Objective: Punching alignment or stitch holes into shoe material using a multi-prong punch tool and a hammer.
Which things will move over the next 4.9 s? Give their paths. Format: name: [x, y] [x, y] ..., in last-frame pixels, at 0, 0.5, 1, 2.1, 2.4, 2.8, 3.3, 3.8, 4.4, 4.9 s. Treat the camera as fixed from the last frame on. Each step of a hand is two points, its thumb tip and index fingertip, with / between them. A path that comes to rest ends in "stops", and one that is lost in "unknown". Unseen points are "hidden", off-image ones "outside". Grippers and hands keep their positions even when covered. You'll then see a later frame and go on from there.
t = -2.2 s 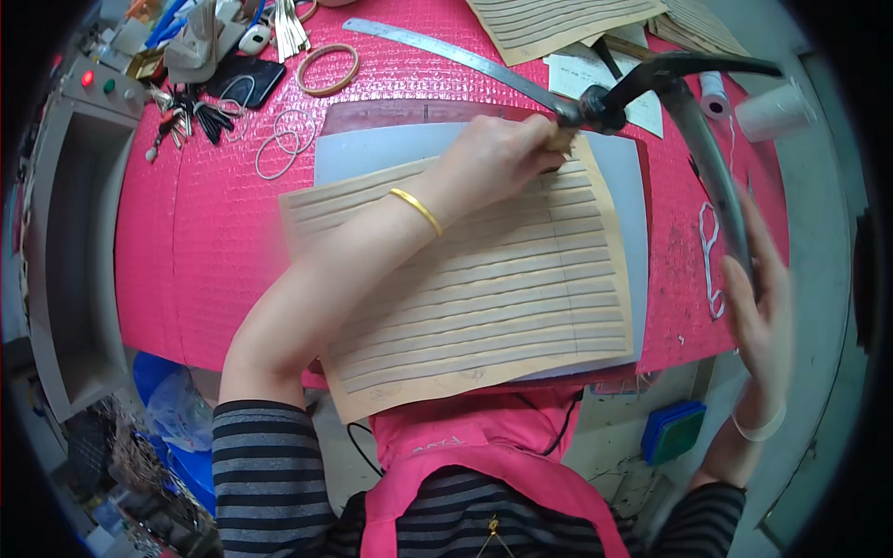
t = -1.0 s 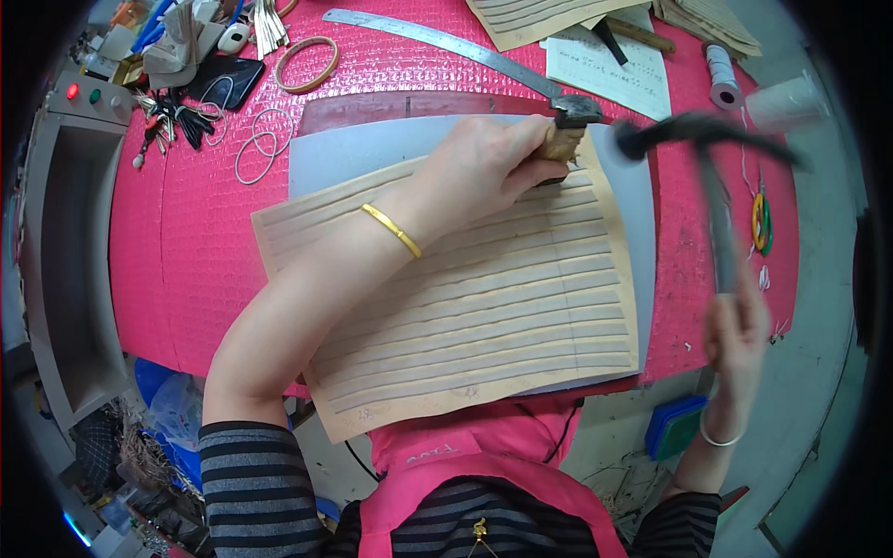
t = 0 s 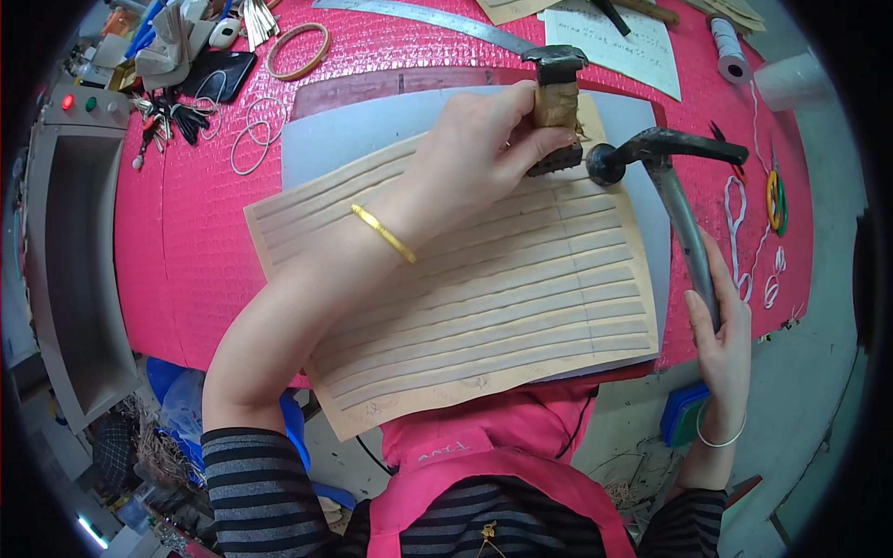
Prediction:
black hammer with metal handle: [670, 191] [675, 188] [719, 115] hidden [772, 103] [669, 226] [672, 220] [715, 135] [678, 229] [796, 193]
multi-prong punch with taped handle: [557, 107] [570, 123] [561, 132] [588, 147] [572, 153] [541, 113] [576, 158] [608, 173] [589, 174] [588, 189]
left hand: [560, 140]/[545, 122] [566, 153]/[551, 132] [561, 165]/[536, 147] [581, 180]/[557, 160] [579, 196]/[549, 177] [570, 156]/[560, 134] [575, 192]/[560, 173] [609, 202]/[588, 185] [591, 207]/[573, 186] [589, 225]/[562, 205]
right hand: [695, 295]/[704, 230] [696, 293]/[706, 231] [761, 288]/[767, 210] [794, 346]/[783, 301] [803, 336]/[818, 299] [688, 327]/[698, 268] [694, 319]/[707, 259] [786, 310]/[788, 263] [699, 325]/[712, 270] [784, 345]/[784, 305]

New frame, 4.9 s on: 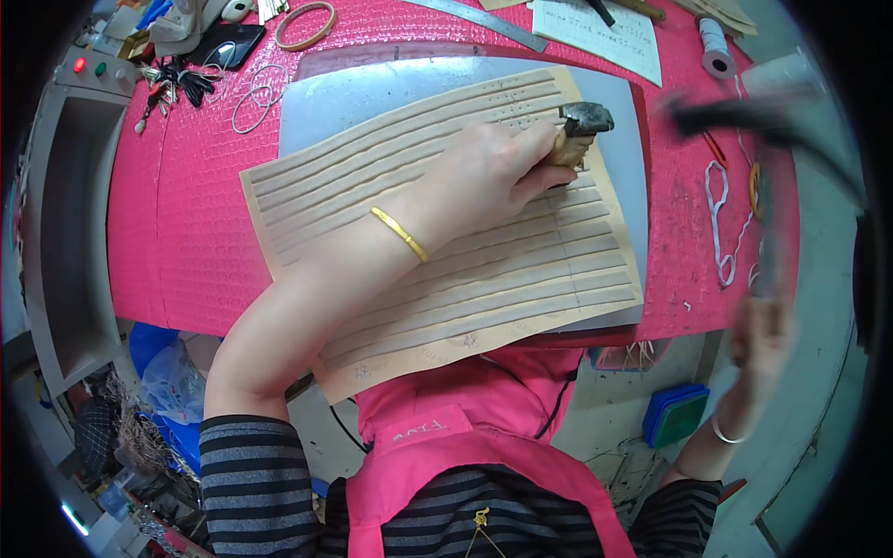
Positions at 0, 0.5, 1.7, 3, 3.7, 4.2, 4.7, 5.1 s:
black hammer with metal handle: [779, 170] [756, 203] hidden hidden [665, 258] [668, 255] [667, 265] [666, 275]
multi-prong punch with taped handle: [572, 146] [588, 157] [598, 173] [603, 188] [570, 161] [589, 195] [606, 206] [573, 165]
left hand: [573, 181]/[547, 159] [571, 185]/[550, 171] [581, 202]/[556, 183] [591, 223]/[569, 206] [578, 179]/[569, 154] [588, 226]/[563, 209] [595, 235]/[574, 221] [598, 192]/[586, 189]
right hand: [771, 318]/[770, 280] [740, 332]/[762, 269] unknown

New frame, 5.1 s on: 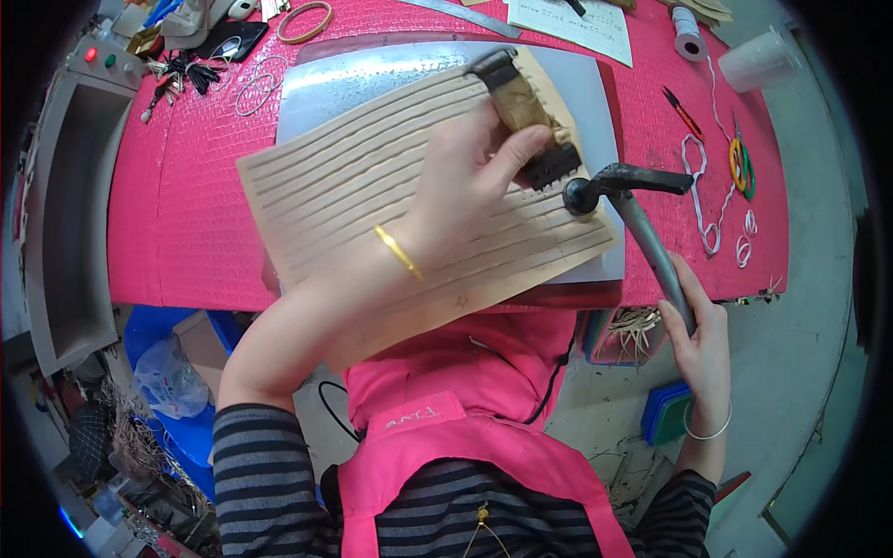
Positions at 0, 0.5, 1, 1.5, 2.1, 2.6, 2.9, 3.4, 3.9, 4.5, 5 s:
black hammer with metal handle: [636, 223] [640, 217] [644, 227] [649, 237] [735, 203] [727, 253] [652, 249] [652, 247] [728, 231] [659, 254] [662, 256]
multi-prong punch with taped handle: [523, 113] [551, 156] [592, 178] [550, 146] [570, 189] [580, 191] [545, 154] [569, 195] [592, 190] [567, 197] [574, 209]
left hand: [548, 132]/[540, 136] [552, 183]/[527, 170] [580, 198]/[557, 183] [568, 175]/[542, 176] [563, 214]/[537, 201] [569, 220]/[549, 208] [564, 176]/[549, 172] [568, 223]/[544, 210] [584, 232]/[564, 223] [571, 221]/[557, 202] [572, 237]/[550, 226]
right hand: [665, 304]/[671, 252] [667, 302]/[672, 250] [830, 337]/[830, 308] [675, 312]/[685, 264] [734, 320]/[736, 276] [724, 340]/[736, 286] [674, 325]/[682, 278] [676, 322]/[686, 274] [740, 332]/[749, 277] [678, 329]/[688, 281] [677, 328]/[686, 282]

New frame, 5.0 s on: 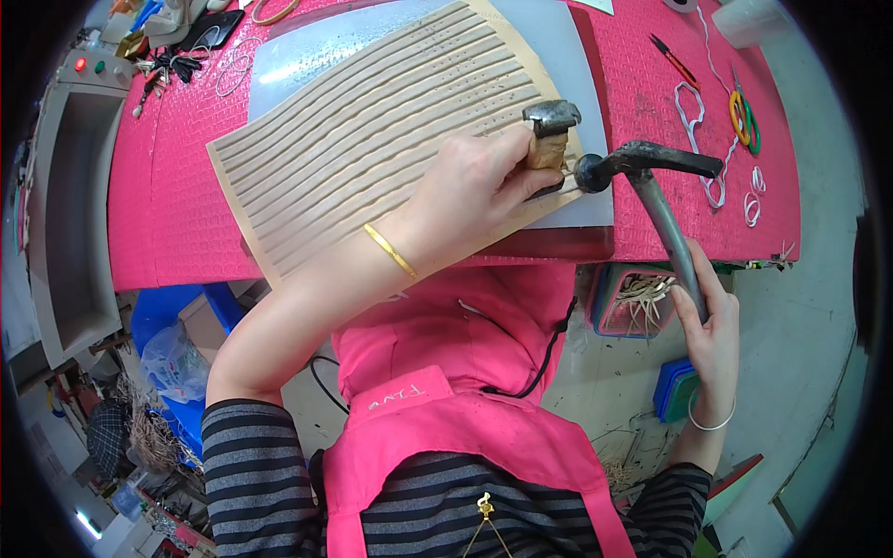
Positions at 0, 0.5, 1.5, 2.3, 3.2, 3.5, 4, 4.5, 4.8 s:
black hammer with metal handle: [654, 201] [830, 136] [682, 175] [682, 175] [740, 191] [799, 200] [779, 200] [750, 181] [723, 167]
multi-prong punch with taped handle: [547, 149] [584, 171] [176, 352] [241, 404] [505, 103] [502, 112] [507, 117] [528, 123] [524, 123]
tan sheet with beige material strips: [398, 148] [398, 148] [398, 148] [376, 161] [370, 135] stops
left hand: [548, 181]/[521, 169] [548, 189]/[524, 181] [166, 360]/[174, 340] [246, 408]/[234, 381] [510, 133]/[501, 116] [502, 144]/[487, 127] [510, 152]/[487, 130] [518, 154]/[486, 137] [517, 161]/[492, 146]
right hand: [680, 288]/[688, 236] [777, 344]/[788, 295] [651, 138]/[657, 87] [496, 48]/[485, 10] [725, 274]/[726, 258] [745, 290]/[738, 271] [733, 303]/[726, 272] unknown

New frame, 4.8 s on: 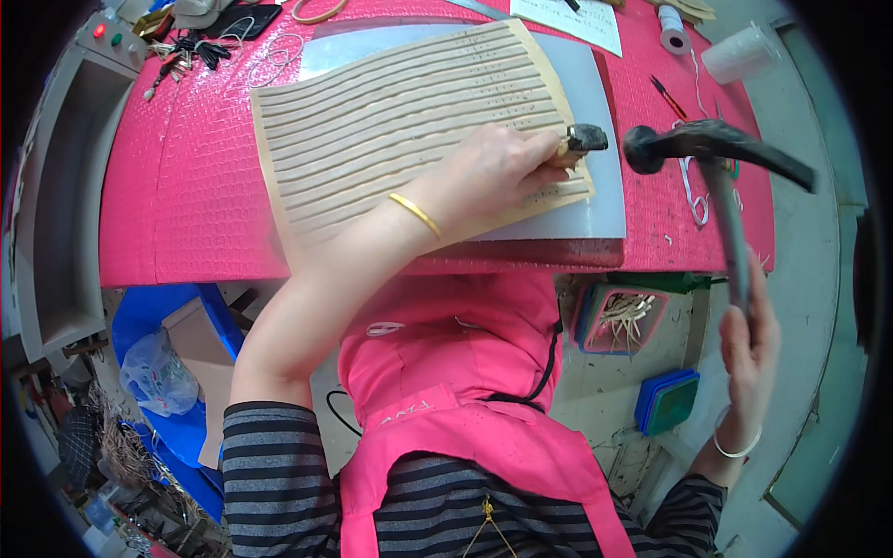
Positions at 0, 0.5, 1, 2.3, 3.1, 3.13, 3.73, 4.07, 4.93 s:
black hammer with metal handle: [721, 193] [639, 217] [644, 218] [633, 208] [661, 165] stops
multi-prong punch with taped handle: [572, 149] [555, 147] [565, 152] [556, 141] [222, 336] [218, 332] [361, 159] [367, 163] [267, 297]
tan sheet with beige material strips: [419, 138] [419, 138] [419, 138] [419, 138] [423, 20] outside outside stops
white plastic cutting board: [460, 126] [460, 126] [460, 126] [460, 126] [460, 126] [460, 126] [460, 126] [460, 125] [345, 237]
left hand: [563, 181]/[544, 166] [557, 175]/[544, 162] [559, 181]/[547, 165] [557, 148]/[545, 141] [211, 339]/[217, 325] [209, 339]/[215, 325] [369, 169]/[346, 178] [371, 187]/[314, 144] [256, 293]/[265, 280]
right hand: [723, 307]/[738, 249] [663, 296]/[668, 248] [662, 297]/[667, 255] [659, 293]/[667, 244] outside outside [573, 33]/[559, 2] [593, 164]/[620, 127] [501, 147]/[519, 136]

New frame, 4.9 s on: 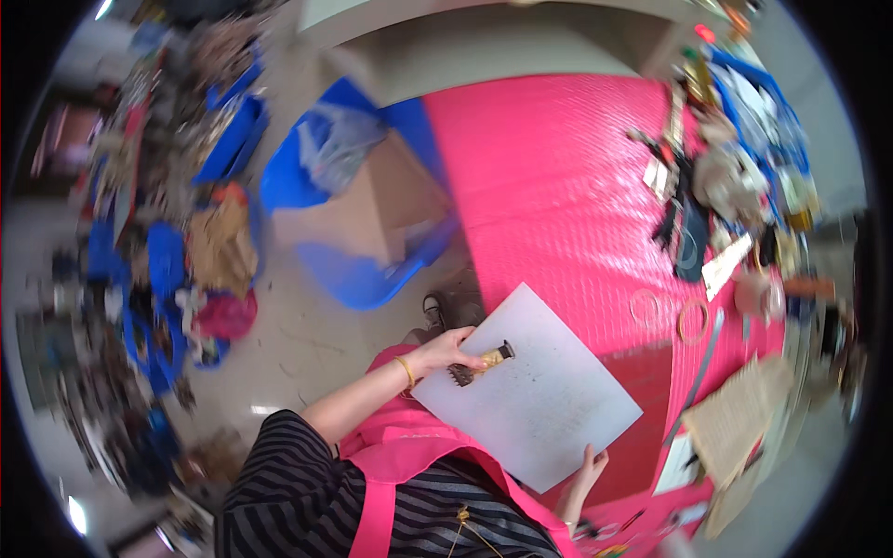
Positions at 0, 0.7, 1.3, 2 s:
multi-prong punch with taped handle: [483, 363] [266, 375] [198, 344] [169, 147]
white plastic cutting board: [527, 386] [294, 340] [219, 300] [194, 115]
left hand: [487, 365]/[490, 343] [261, 376]/[273, 361] [192, 343]/[198, 341] [166, 147]/[172, 147]
right hand: [590, 446]/[601, 445] [331, 303]/[340, 292] [248, 246]/[258, 257] [215, 82]/[218, 92]

